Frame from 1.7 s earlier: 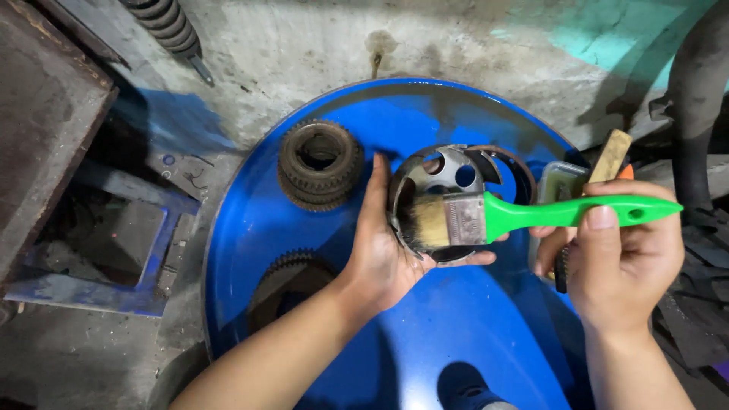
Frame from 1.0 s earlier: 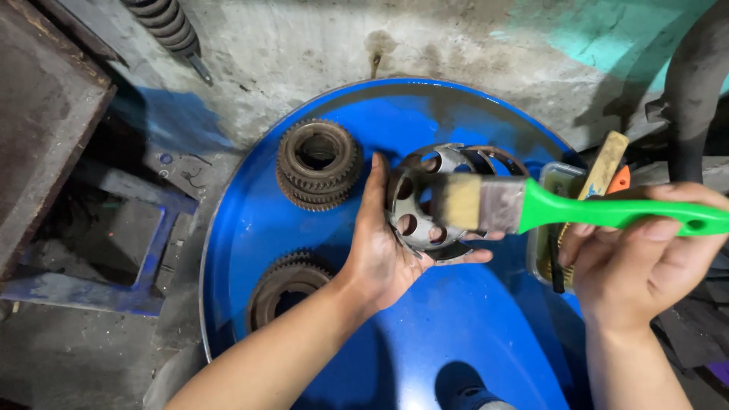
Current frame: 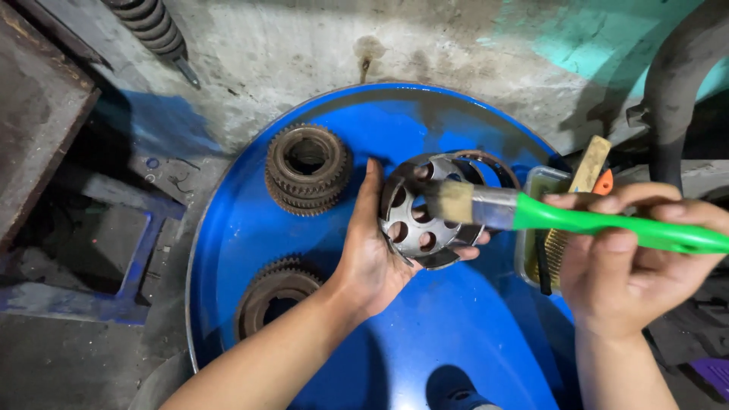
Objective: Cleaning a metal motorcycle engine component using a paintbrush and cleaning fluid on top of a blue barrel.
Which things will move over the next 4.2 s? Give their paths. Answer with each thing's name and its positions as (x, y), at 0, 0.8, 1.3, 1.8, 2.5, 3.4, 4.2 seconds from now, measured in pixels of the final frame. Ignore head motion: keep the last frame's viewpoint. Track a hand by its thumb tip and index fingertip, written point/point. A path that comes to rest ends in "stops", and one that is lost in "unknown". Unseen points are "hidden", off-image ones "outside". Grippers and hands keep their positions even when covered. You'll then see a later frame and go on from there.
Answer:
green-handled paintbrush: (575, 221) (569, 216) (541, 228) (579, 212) (561, 222) (561, 227) (536, 233)
left hand: (371, 161)/(467, 174) (371, 161)/(468, 175) (374, 163)/(457, 174) (368, 163)/(461, 175) (369, 162)/(447, 163) (372, 166)/(457, 180) (371, 164)/(449, 167)
right hand: (616, 231)/(666, 213) (606, 222)/(653, 206) (580, 232)/(622, 207) (605, 224)/(673, 213) (591, 232)/(643, 205) (597, 220)/(649, 220) (567, 246)/(621, 221)

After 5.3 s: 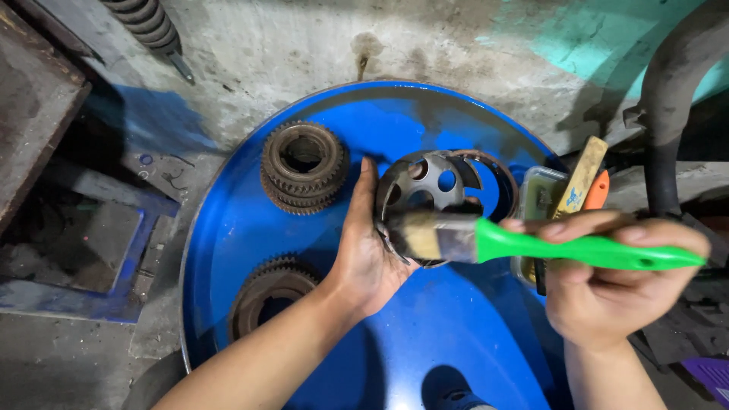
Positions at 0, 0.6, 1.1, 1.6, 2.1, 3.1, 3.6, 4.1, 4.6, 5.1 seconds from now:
green-handled paintbrush: (541, 246) (565, 238) (570, 228) (547, 245) (539, 240) (560, 241) (546, 244) (534, 230) (556, 219) (551, 218)
left hand: (368, 161)/(457, 176) (365, 160)/(450, 163) (368, 160)/(461, 173) (368, 160)/(456, 173) (368, 159)/(458, 175) (369, 161)/(451, 171) (369, 160)/(450, 166) (365, 159)/(452, 166) (359, 159)/(444, 160) (360, 160)/(446, 163)
right hand: (566, 264)/(627, 241) (590, 250)/(659, 238) (606, 247)/(666, 230) (574, 267)/(635, 238) (561, 253)/(616, 229) (591, 266)/(654, 239) (559, 271)/(628, 234) (567, 242)/(609, 210) (574, 226)/(641, 211) (575, 226)/(641, 210)

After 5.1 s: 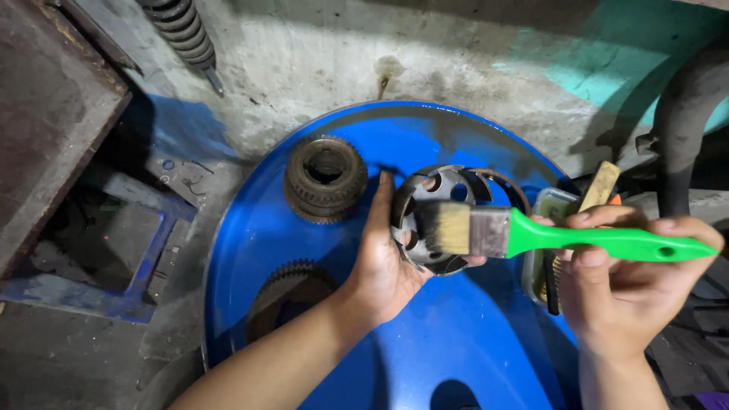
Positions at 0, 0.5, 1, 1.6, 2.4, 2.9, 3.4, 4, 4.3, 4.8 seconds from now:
green-handled paintbrush: (565, 238) (543, 249) (561, 238) (588, 243) (585, 246) (579, 245) (558, 256) (555, 256) (563, 256) (544, 255)
left hand: (383, 176)/(464, 182) (388, 176)/(467, 180) (385, 175)/(464, 181) (386, 174)/(468, 181) (385, 172)/(473, 186) (387, 173)/(472, 186) (392, 175)/(470, 190) (389, 174)/(475, 192) (407, 176)/(478, 187) (405, 184)/(472, 193)
right hand: (589, 247)/(653, 234) (568, 264)/(625, 240) (587, 249)/(651, 226) (626, 265)/(708, 244) (612, 259)/(686, 244) (610, 264)/(676, 247) (585, 270)/(646, 253) (574, 268)/(637, 254) (589, 277)/(660, 262) (570, 282)/(639, 262)

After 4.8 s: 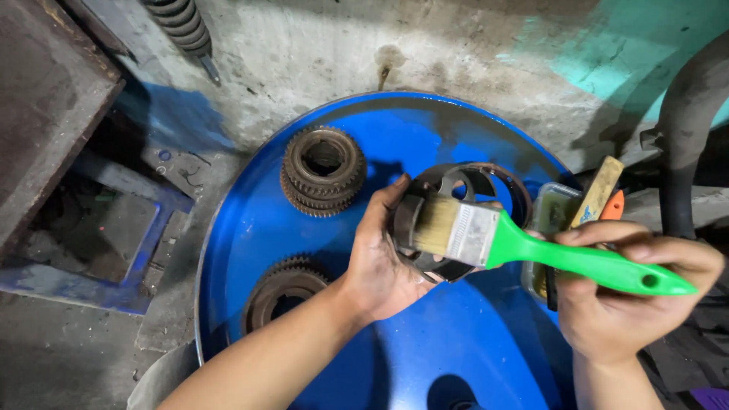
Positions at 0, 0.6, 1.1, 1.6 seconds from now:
round metal clutch housing with holes: (444, 223) (440, 221) (435, 216) (432, 213)
left hand: (405, 177)/(474, 187) (399, 171)/(476, 182) (397, 171)/(461, 182) (387, 165)/(451, 172)
right hand: (573, 279)/(645, 260) (553, 270)/(634, 260) (559, 271)/(637, 253) (570, 265)/(635, 242)

